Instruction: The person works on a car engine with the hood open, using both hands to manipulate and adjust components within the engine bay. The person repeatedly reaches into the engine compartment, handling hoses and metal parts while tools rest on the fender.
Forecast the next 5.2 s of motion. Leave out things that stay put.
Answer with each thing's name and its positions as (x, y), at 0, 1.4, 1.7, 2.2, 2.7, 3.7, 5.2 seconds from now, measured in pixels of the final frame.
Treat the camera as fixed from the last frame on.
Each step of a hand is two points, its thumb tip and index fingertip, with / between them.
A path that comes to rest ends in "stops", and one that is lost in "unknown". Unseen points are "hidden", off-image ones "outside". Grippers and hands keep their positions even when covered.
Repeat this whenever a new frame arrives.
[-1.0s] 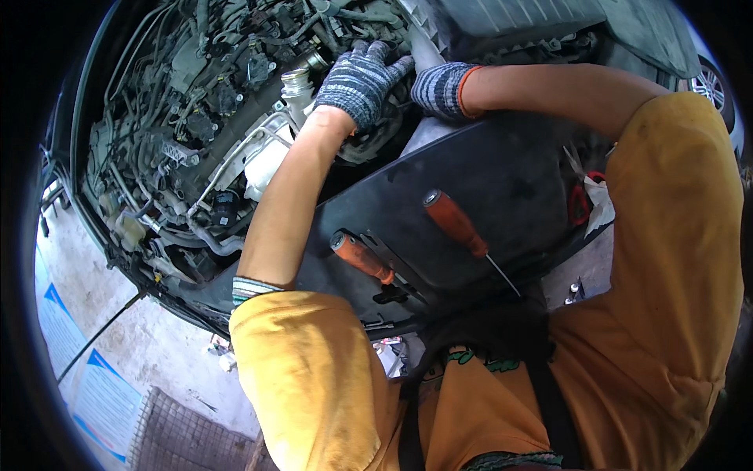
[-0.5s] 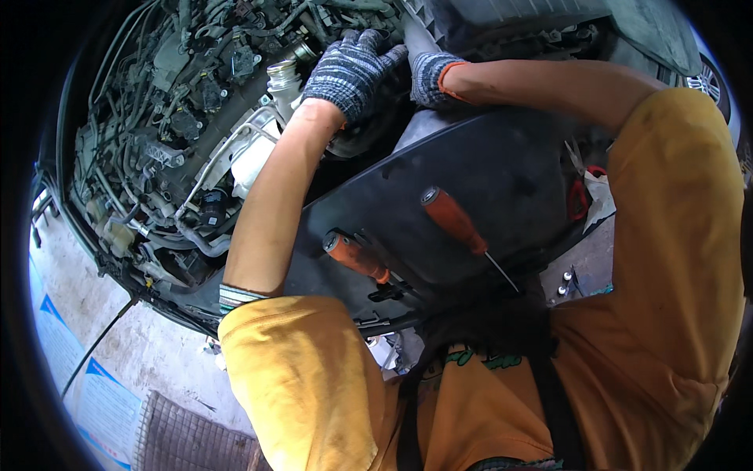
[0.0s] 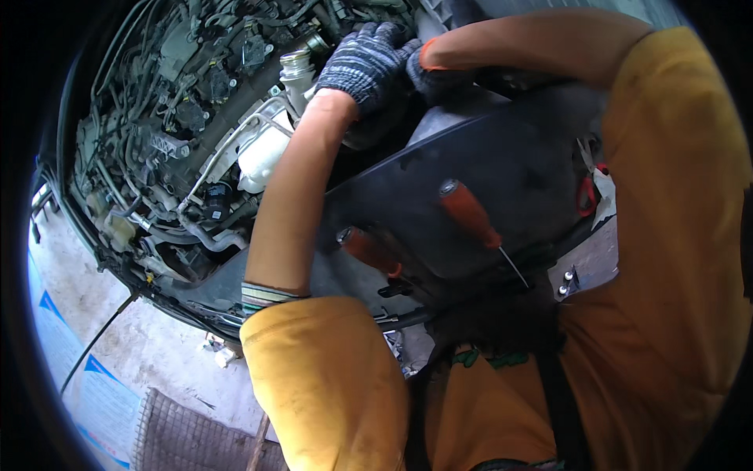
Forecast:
left hand: (400, 66)/(415, 38) (278, 191)/(273, 179) (278, 190)/(275, 177) (315, 169)/(313, 157) (332, 134)/(336, 124) (348, 89)/(358, 82) (352, 72)/(364, 56)
right hand: (428, 78)/(429, 69) (420, 94)/(410, 92) (419, 91)/(415, 90) (414, 92)/(410, 90) (409, 90)/(410, 87) (373, 97)/(375, 88) (384, 107)/(386, 97)

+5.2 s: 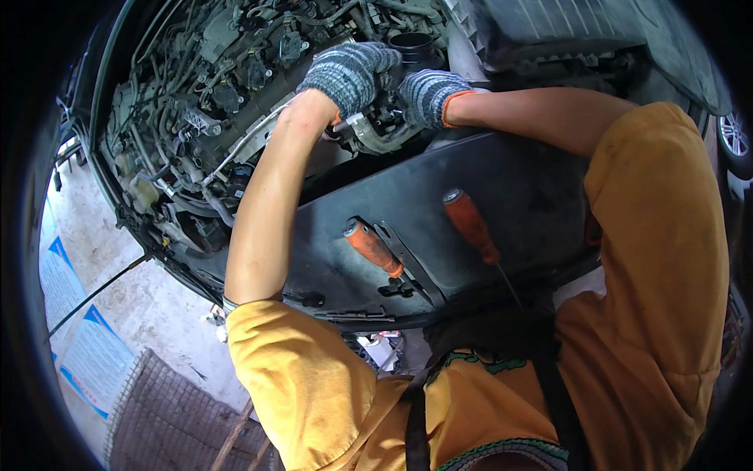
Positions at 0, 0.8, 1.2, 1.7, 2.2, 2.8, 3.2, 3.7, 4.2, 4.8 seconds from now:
left hand: (382, 75)/(396, 61) (383, 62)/(383, 53) (382, 70)/(388, 58) (379, 69)/(383, 57) (380, 66)/(384, 57) (379, 61)/(383, 54) (380, 69)/(386, 62) (389, 87)/(391, 79) (418, 122)/(408, 109) (428, 142)/(415, 138)
right hand: (411, 112)/(414, 103) (420, 99)/(419, 99) (414, 109)/(416, 103) (394, 117)/(390, 113) (417, 89)/(421, 84) (421, 84)/(415, 78) (404, 89)/(399, 84) (402, 101)/(396, 94) (419, 113)/(421, 97) (422, 124)/(422, 117)

